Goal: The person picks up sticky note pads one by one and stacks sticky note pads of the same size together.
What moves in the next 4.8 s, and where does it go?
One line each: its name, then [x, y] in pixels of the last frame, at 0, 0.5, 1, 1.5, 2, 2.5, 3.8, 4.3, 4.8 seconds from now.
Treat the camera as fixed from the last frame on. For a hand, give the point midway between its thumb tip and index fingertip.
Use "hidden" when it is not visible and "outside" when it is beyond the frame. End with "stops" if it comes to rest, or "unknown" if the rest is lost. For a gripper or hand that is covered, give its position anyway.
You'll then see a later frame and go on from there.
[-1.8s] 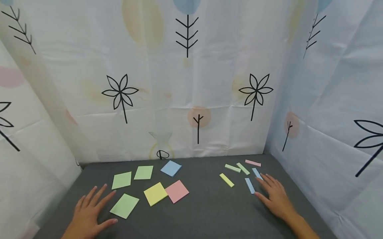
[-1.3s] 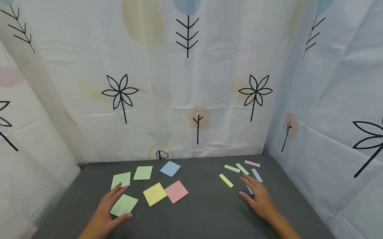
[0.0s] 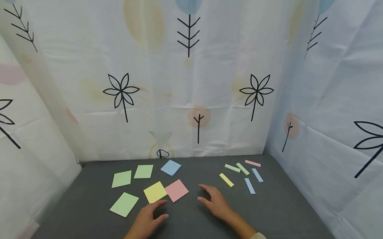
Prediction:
pink square sticky note pad: [177, 191] [177, 191] [179, 188] [188, 188] stops
left hand: [167, 211] [172, 211] [177, 207] [183, 203] [181, 200] [180, 196] [180, 195] stops
right hand: [197, 193] [185, 196] [186, 197] [193, 199] [193, 197] [190, 195] stops

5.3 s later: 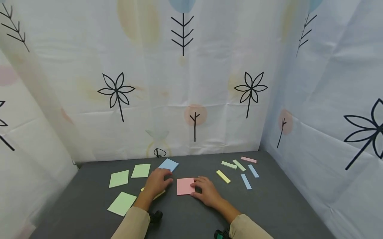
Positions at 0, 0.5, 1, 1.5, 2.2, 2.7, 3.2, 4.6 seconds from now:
blue square sticky note pad: [168, 166] [169, 166] [167, 170] [168, 170] [168, 170] [167, 170] [167, 171] [176, 178]
left hand: [171, 179] [167, 176] [165, 180] [166, 178] [165, 177] [162, 174] [160, 175] [167, 174]

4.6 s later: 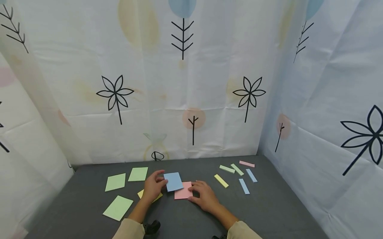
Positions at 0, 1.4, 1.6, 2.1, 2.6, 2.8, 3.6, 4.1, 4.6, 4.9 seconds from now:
blue square sticky note pad: [174, 182] [184, 189] [183, 190] [183, 185] stops
left hand: [165, 177] [177, 196] [176, 196] [175, 192] [175, 192] [175, 192] [174, 193] [165, 195] [152, 201] [150, 201]

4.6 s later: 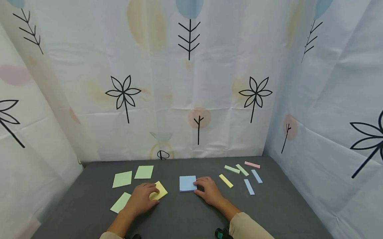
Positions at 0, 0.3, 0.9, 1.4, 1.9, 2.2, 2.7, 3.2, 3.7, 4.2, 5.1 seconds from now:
yellow square sticky note pad: [156, 192] [156, 192] [156, 191] [156, 192] [156, 193] [156, 192] [156, 190] [160, 184] [167, 178] [180, 181] [185, 182]
left hand: [157, 198] [155, 198] [155, 197] [154, 197] [148, 195] [148, 196] [149, 191] [150, 181] [154, 176] [171, 178] [181, 189]

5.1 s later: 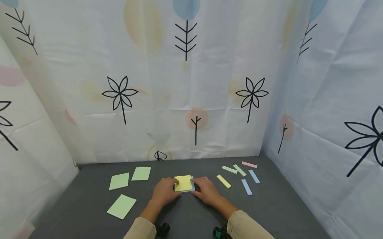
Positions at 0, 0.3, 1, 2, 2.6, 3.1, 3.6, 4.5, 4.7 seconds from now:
green square sticky note pad: [141, 173] [141, 173] [141, 173] [141, 174] [144, 176] [150, 180] [151, 181] [155, 181] [155, 180]
left hand: [179, 190] [180, 190] [179, 191] [154, 183] [154, 186] [159, 192] [157, 189] [155, 189] [155, 186]

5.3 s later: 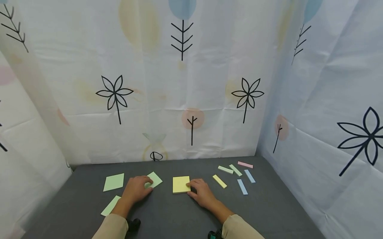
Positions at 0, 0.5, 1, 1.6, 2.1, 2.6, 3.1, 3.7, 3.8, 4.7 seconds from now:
green square sticky note pad: [151, 181] [152, 182] [152, 182] [152, 182] [152, 181] [156, 183] [158, 180] [167, 180] [169, 182] [177, 184]
left hand: [151, 187] [150, 187] [146, 185] [144, 185] [145, 183] [148, 183] [148, 177] [154, 177] [157, 178] [172, 191]

